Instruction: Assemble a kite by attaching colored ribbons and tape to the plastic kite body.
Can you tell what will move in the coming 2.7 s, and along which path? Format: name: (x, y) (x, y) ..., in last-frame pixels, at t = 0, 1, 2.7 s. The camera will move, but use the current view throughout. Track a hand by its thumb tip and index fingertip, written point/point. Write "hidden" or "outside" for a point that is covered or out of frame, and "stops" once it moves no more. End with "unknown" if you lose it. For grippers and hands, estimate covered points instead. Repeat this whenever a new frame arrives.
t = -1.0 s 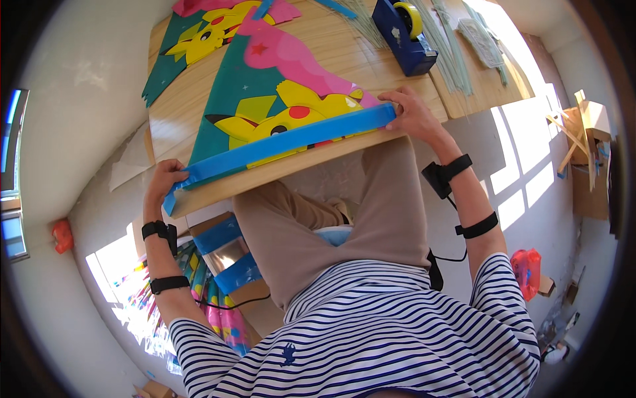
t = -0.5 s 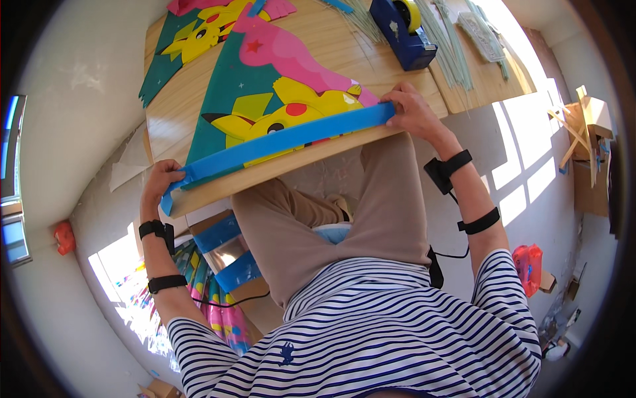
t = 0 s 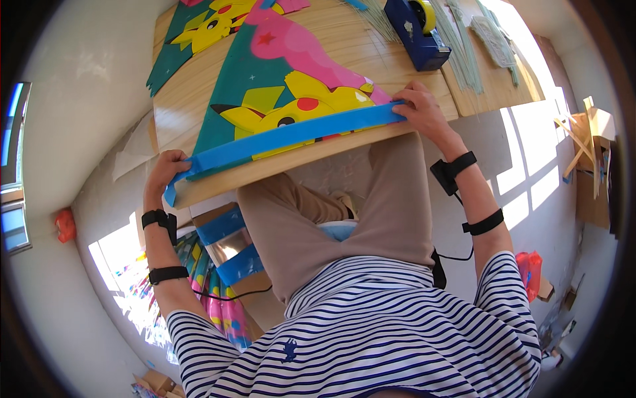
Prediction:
right hand: (398, 108)/(396, 99) (339, 138)/(335, 112) (331, 157)/(330, 120)

